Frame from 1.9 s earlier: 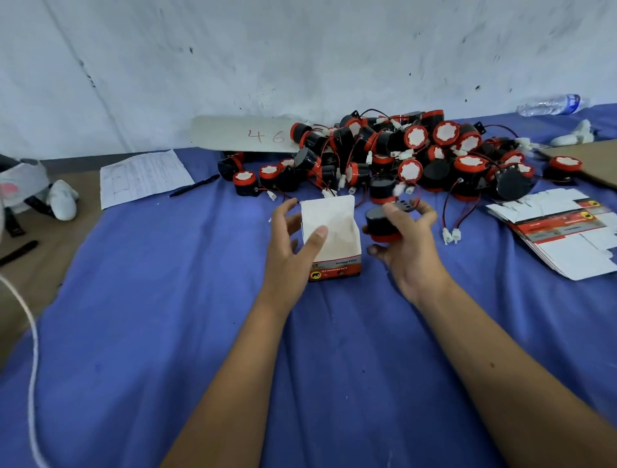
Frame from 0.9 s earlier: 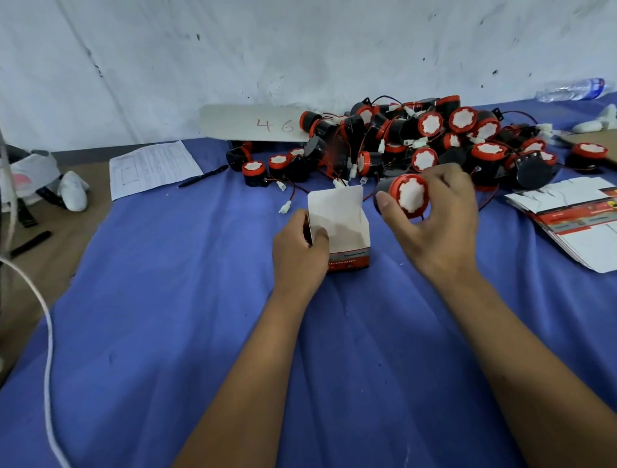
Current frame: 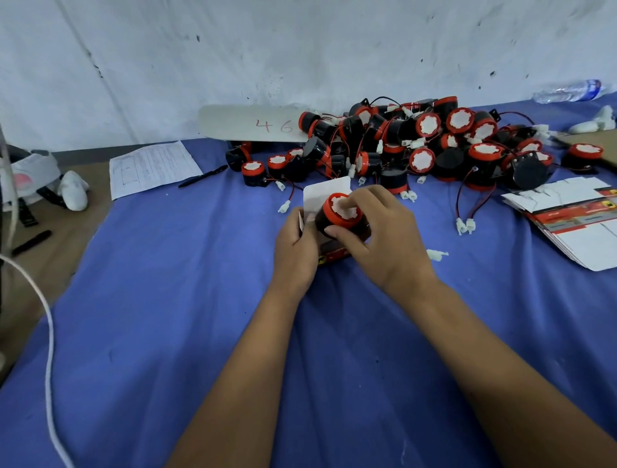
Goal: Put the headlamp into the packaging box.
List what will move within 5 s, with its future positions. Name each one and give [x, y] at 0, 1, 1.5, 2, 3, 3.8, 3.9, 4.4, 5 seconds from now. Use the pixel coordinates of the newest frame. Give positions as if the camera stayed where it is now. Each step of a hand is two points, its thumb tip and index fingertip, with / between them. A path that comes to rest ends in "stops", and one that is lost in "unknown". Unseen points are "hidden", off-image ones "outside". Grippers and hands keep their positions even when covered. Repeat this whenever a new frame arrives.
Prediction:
black and red headlamp with wires: [339, 214] [334, 217] [341, 229] [340, 236] [336, 231] hidden hidden hidden hidden
red and white packaging box: [330, 234] [337, 241] [337, 239] [338, 239] [336, 235] [338, 234] [337, 234] [339, 234] [344, 237]
left hand: [313, 216]/[323, 215] [320, 232]/[322, 227] [317, 207]/[327, 223] [323, 228]/[326, 232] [336, 227]/[321, 235] [341, 230]/[339, 228] [339, 230]/[336, 233] [341, 230]/[336, 224] [344, 231]/[340, 228]
right hand: [331, 226]/[345, 207] [323, 230]/[339, 198] [331, 243]/[346, 212] [343, 224]/[359, 232] [354, 237]/[345, 245] [353, 219]/[345, 219] [345, 221]/[341, 222] [358, 239]/[344, 221] [354, 221]/[350, 218]

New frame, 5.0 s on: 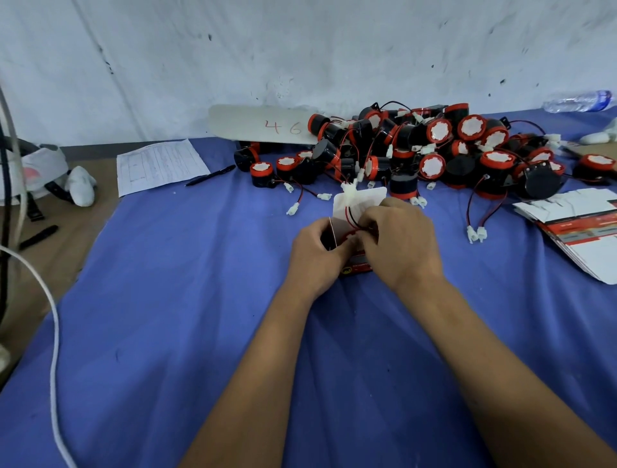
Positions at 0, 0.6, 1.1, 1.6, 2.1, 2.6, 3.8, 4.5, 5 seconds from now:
left hand: [355, 236]/[350, 233] [356, 236]/[349, 232] [356, 238]/[356, 237] [358, 236]/[356, 237] [347, 245]/[344, 249] [360, 238]/[354, 242] [357, 243]/[348, 238] [351, 245]/[347, 238] [354, 243]/[354, 237]
right hand: [366, 226]/[362, 223] [392, 211]/[389, 212] [375, 232]/[366, 237] [373, 225]/[366, 235] [357, 223]/[355, 227] [364, 216]/[367, 231] [336, 219]/[349, 250] [344, 221]/[345, 241] [337, 216]/[346, 237]

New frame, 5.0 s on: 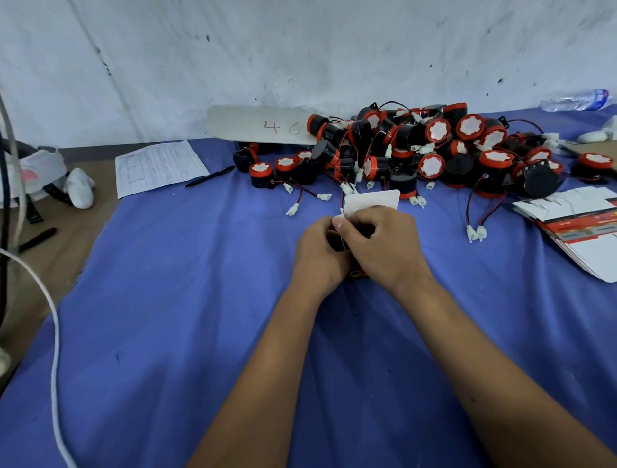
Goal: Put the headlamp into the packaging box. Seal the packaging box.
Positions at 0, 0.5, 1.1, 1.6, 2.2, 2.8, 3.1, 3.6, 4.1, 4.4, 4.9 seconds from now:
left hand: [355, 243]/[354, 237] [365, 246]/[347, 242] [372, 243]/[352, 238] [364, 245]/[354, 240] [365, 270]/[358, 241] [362, 267]/[358, 239] [363, 268]/[361, 238] [363, 267]/[360, 236] [358, 266]/[354, 238] [360, 266]/[354, 231] [336, 222]/[346, 232]
right hand: [337, 216]/[347, 237] [350, 226]/[351, 204] [376, 231]/[369, 229] [361, 234]/[346, 230] [361, 250]/[350, 253] [368, 247]/[363, 249] [350, 246]/[348, 235] [359, 253]/[351, 244] [353, 242]/[361, 236] [351, 224]/[357, 228] [382, 225]/[381, 227]

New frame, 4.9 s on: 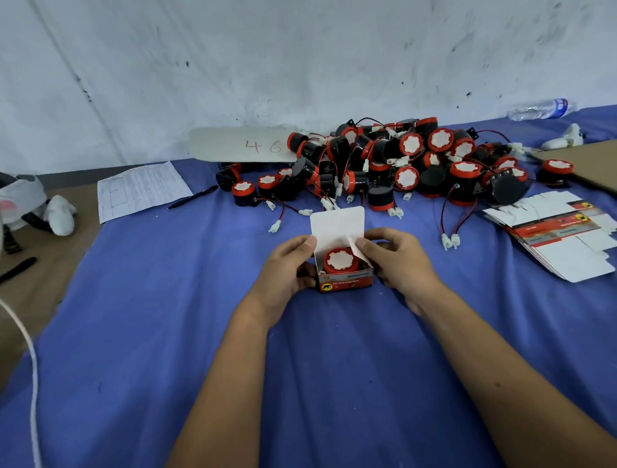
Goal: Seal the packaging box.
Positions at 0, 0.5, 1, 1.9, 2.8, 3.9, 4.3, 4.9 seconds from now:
red and white packaging box: [342, 261] [341, 267] [339, 272] [341, 274] [339, 271] [338, 269] [339, 269] [335, 267]
left hand: [314, 238]/[326, 246] [339, 256]/[336, 242] [321, 267]/[331, 249] [335, 279]/[331, 252] [325, 293]/[330, 249] [328, 291]/[332, 249] [328, 288]/[331, 249] [326, 268]/[327, 258]
right hand: [359, 238]/[359, 240] [353, 250]/[345, 234] [341, 257]/[343, 253] [332, 282]/[335, 255] [333, 271]/[325, 250] [332, 267]/[320, 250] [332, 270]/[320, 255] [352, 264]/[347, 256]

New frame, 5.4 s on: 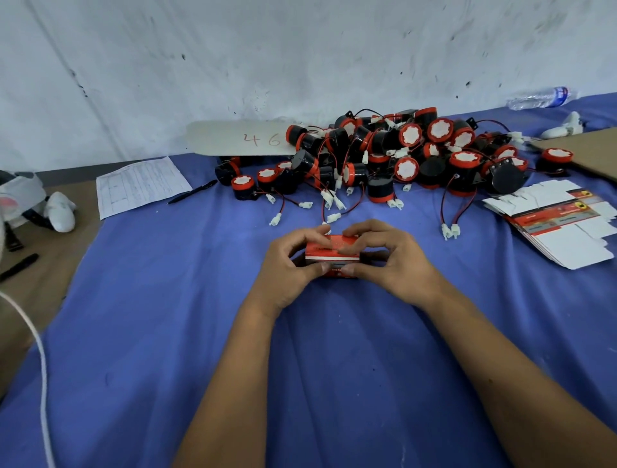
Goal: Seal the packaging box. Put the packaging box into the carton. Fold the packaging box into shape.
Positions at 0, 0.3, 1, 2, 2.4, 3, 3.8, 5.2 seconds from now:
red and white packaging box: [553, 218] [553, 218] [553, 218] [553, 218] [553, 218] [553, 218] [354, 219] [316, 242]
left hand: [325, 267]/[327, 247] [325, 264]/[331, 246] [318, 264]/[315, 256] unknown
right hand: [345, 266]/[343, 256] [343, 260]/[346, 260] [333, 265]/[323, 254] unknown

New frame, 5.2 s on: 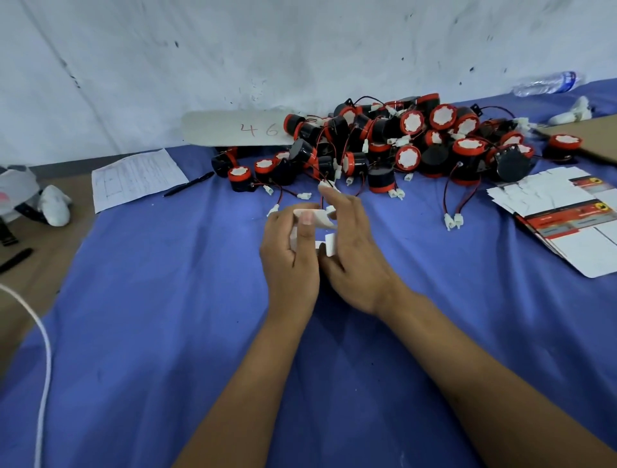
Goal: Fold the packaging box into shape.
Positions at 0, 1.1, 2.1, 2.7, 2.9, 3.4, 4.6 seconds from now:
red and white packaging box: [313, 234] [341, 230] [312, 229] [323, 219] [320, 213] [326, 220] [339, 230]
left hand: [304, 210]/[323, 217] [317, 220]/[313, 180] [294, 221]/[294, 186] [325, 236]/[322, 192] [331, 231]/[321, 197] [342, 238]/[312, 187] [346, 251]/[330, 192]
right hand: [320, 247]/[324, 192] [344, 213]/[336, 200] [326, 235]/[312, 192] [330, 217]/[331, 180] [346, 197]/[328, 171] [336, 222]/[341, 175] [339, 235]/[340, 214]

